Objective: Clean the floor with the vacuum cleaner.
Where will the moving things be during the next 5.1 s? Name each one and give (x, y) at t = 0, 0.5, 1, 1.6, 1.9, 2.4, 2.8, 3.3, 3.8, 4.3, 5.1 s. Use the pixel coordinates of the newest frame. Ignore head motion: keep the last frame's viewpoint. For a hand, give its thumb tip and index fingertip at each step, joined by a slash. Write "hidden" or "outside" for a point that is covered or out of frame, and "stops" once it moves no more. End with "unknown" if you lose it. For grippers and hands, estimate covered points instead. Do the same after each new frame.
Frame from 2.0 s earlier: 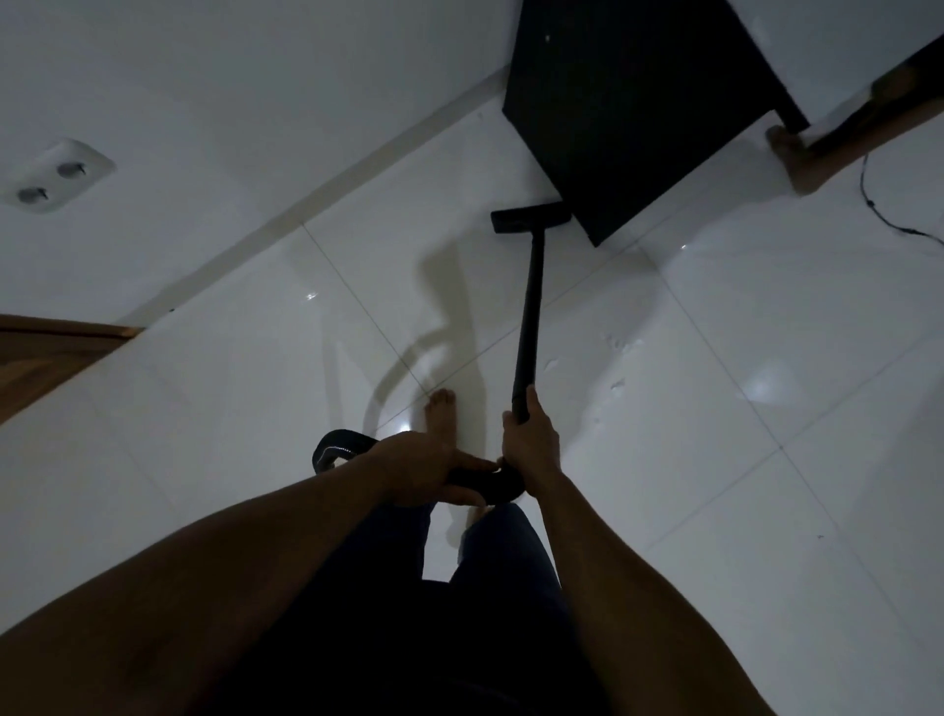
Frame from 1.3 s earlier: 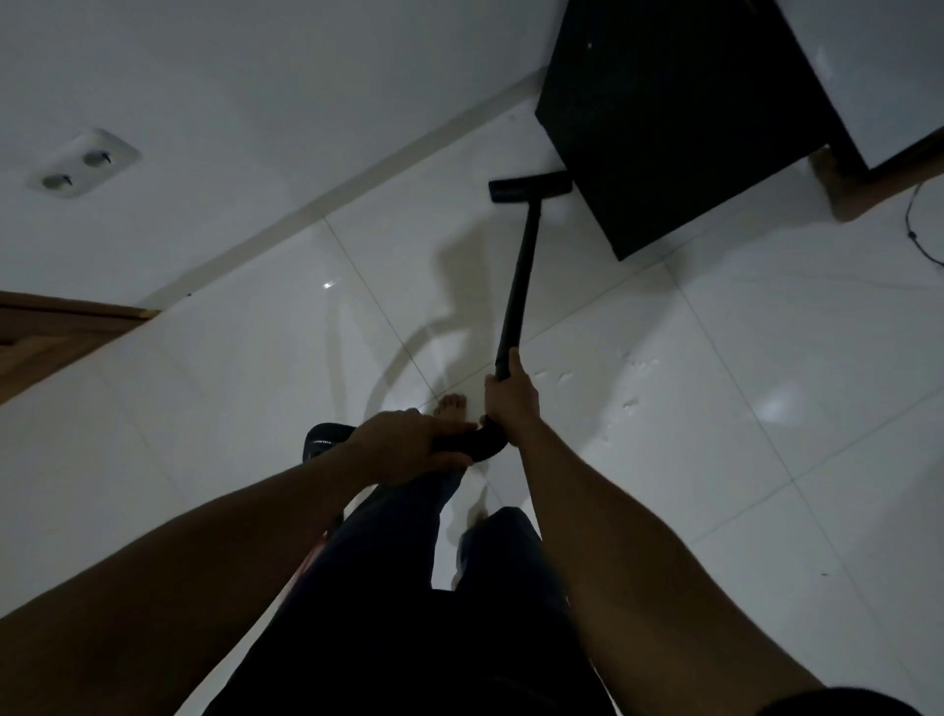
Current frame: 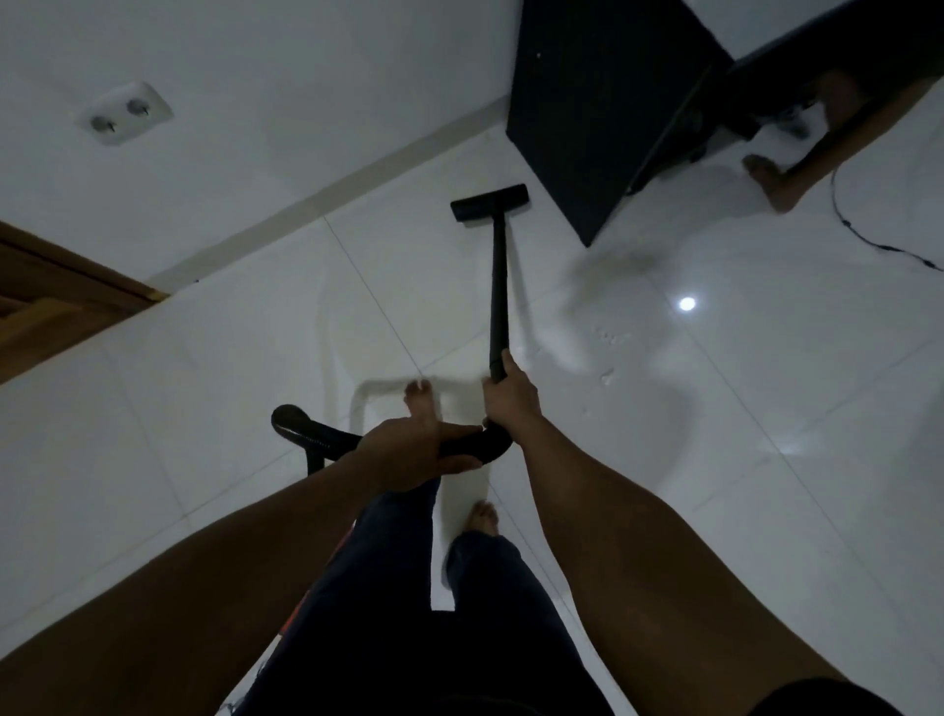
black vacuum rod with floor nozzle: (499, 295) (522, 485) outside outside outside (512, 566) (525, 531) (536, 709) outside (591, 690) (658, 464)
black ribbed vacuum hose: (302, 428) (268, 585) outside outside outside (260, 643) (274, 621) outside outside outside (426, 536)
left hand: (477, 462)/(473, 422) (461, 696)/(480, 631) outside outside outside outside/(481, 706) (489, 707)/(498, 650) outside outside outside (627, 623)/(617, 576)
right hand: (491, 377)/(509, 346) (499, 555)/(527, 519) outside outside outside/(447, 696) (487, 608)/(509, 574) (502, 572)/(519, 541) outside/(522, 712) outside outside/(564, 694) (614, 526)/(641, 497)

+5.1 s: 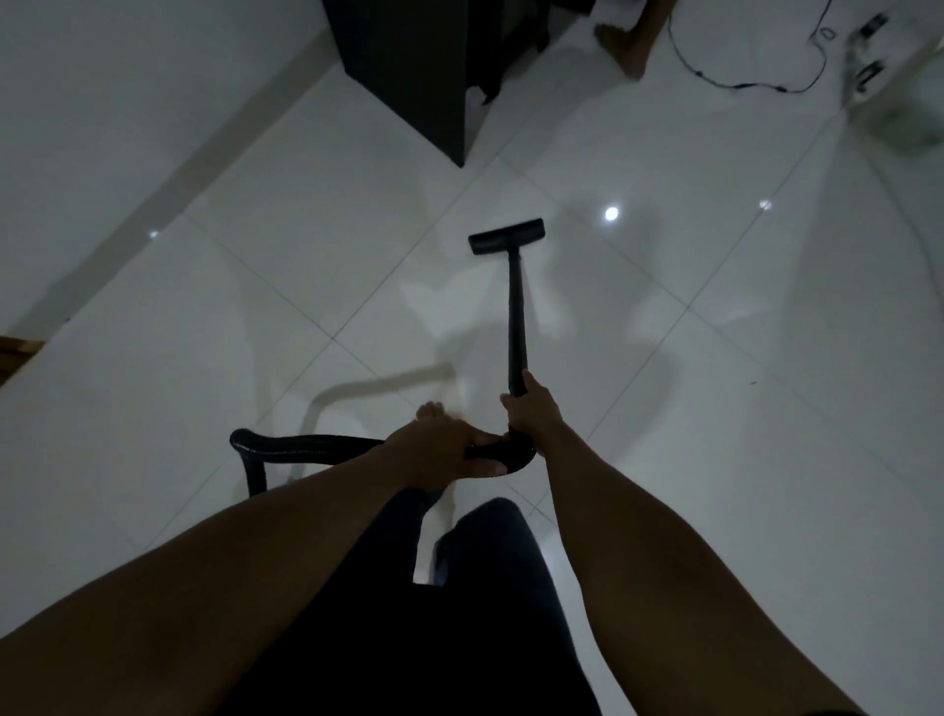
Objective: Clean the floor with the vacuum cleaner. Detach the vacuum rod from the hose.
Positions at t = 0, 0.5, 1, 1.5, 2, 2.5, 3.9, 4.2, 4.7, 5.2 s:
black vacuum rod with floor nozzle: (516, 322) (509, 201) (528, 140) (512, 159) (367, 293) (152, 462) outside outside outside outside
black ribbed vacuum hose: (288, 447) (313, 316) (382, 255) (344, 282) (162, 487) outside outside outside outside outside
left hand: (502, 463)/(499, 432) (503, 321)/(503, 315) (549, 257)/(539, 262) (513, 277)/(503, 270) (413, 415)/(405, 385) (215, 532)/(201, 497) outside outside outside outside
right hand: (501, 396)/(526, 365) (494, 287)/(514, 266) (531, 243)/(540, 216) (510, 251)/(518, 224) (401, 362)/(406, 328) (226, 463)/(237, 453) outside outside outside outside

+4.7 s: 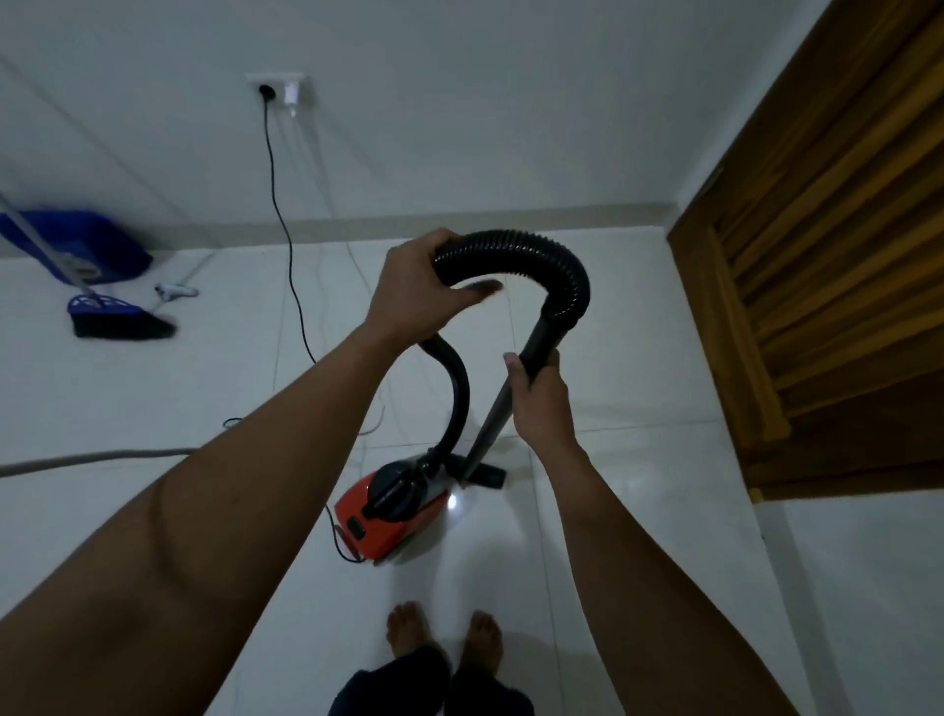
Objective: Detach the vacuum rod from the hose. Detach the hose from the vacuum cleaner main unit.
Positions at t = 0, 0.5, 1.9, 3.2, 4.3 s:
black vacuum rod with floor nozzle: (504, 402) (511, 332) (481, 387) (465, 383) (460, 378)
black ribbed vacuum hose: (457, 261) (421, 274) (415, 402) (396, 403) (396, 403)
left hand: (501, 285)/(471, 262) (448, 346)/(443, 343) (414, 481)/(384, 469) (372, 478)/(362, 500) (371, 478)/(339, 491)
right hand: (513, 351)/(529, 349) (474, 382)/(488, 378) (459, 409)/(482, 392) (445, 400)/(466, 387) (440, 399)/(462, 386)

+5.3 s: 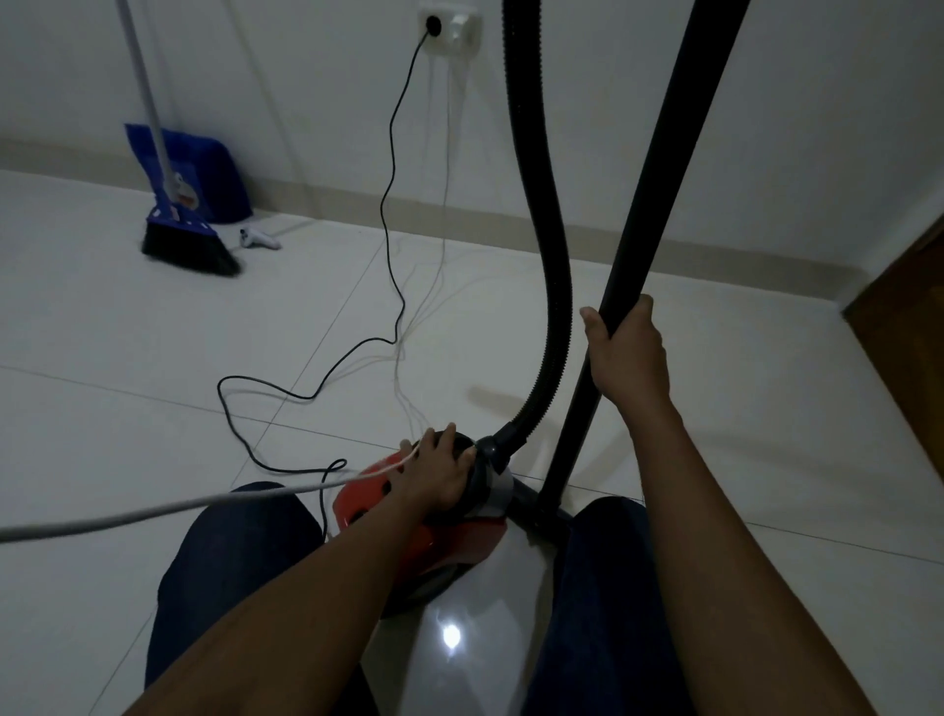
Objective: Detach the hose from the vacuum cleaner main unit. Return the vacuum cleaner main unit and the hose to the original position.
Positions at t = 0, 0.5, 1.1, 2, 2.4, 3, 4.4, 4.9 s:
black vacuum rod with floor nozzle: (630, 273) (628, 272) (628, 273) (638, 286) (696, 262) outside outside outside
black ribbed vacuum hose: (541, 199) (541, 199) (541, 199) (555, 206) (576, 147) hidden outside outside
red vacuum cleaner main unit: (431, 520) (431, 520) (431, 520) (435, 510) (454, 471) outside (917, 111) hidden
left hand: (471, 443)/(450, 420) (470, 463)/(455, 428) (465, 467)/(453, 428) (468, 447)/(463, 437) (484, 409)/(480, 410) outside (941, 94)/(914, 111) unknown
right hand: (587, 304)/(618, 309) (587, 308)/(618, 310) (588, 308)/(619, 310) (593, 324)/(616, 320) (647, 289)/(669, 298) outside outside outside

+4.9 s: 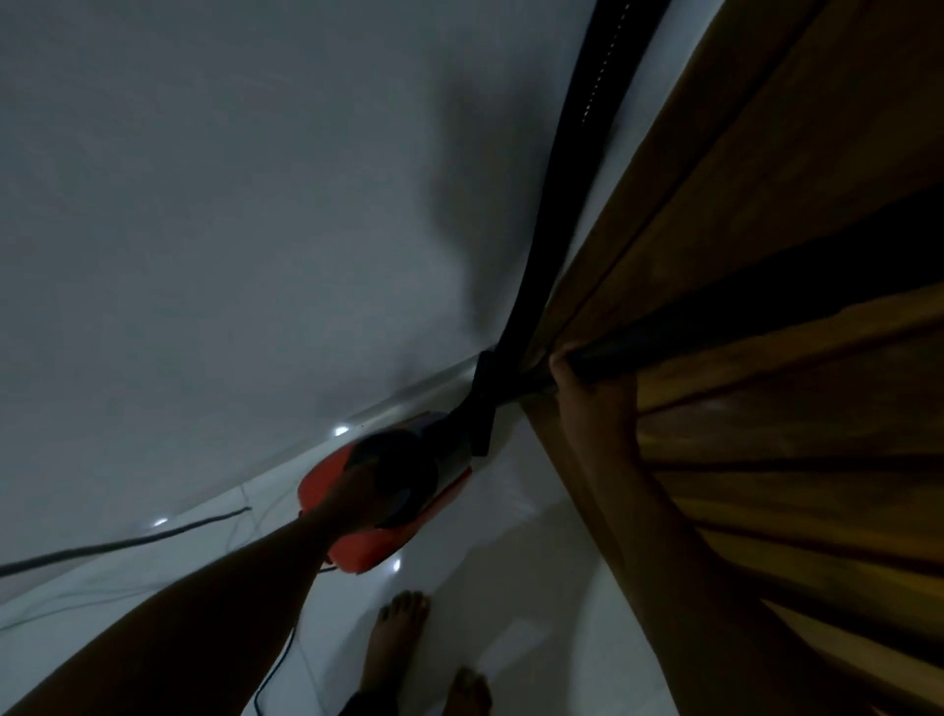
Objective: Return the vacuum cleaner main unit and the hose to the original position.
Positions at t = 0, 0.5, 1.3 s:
black vacuum rod with floor nozzle: (649, 340) (597, 351) (579, 353)
black ribbed vacuum hose: (563, 199) (540, 238) (542, 262)
right hand: (553, 359)/(564, 359) (530, 359)/(536, 356) (529, 348)/(553, 338)

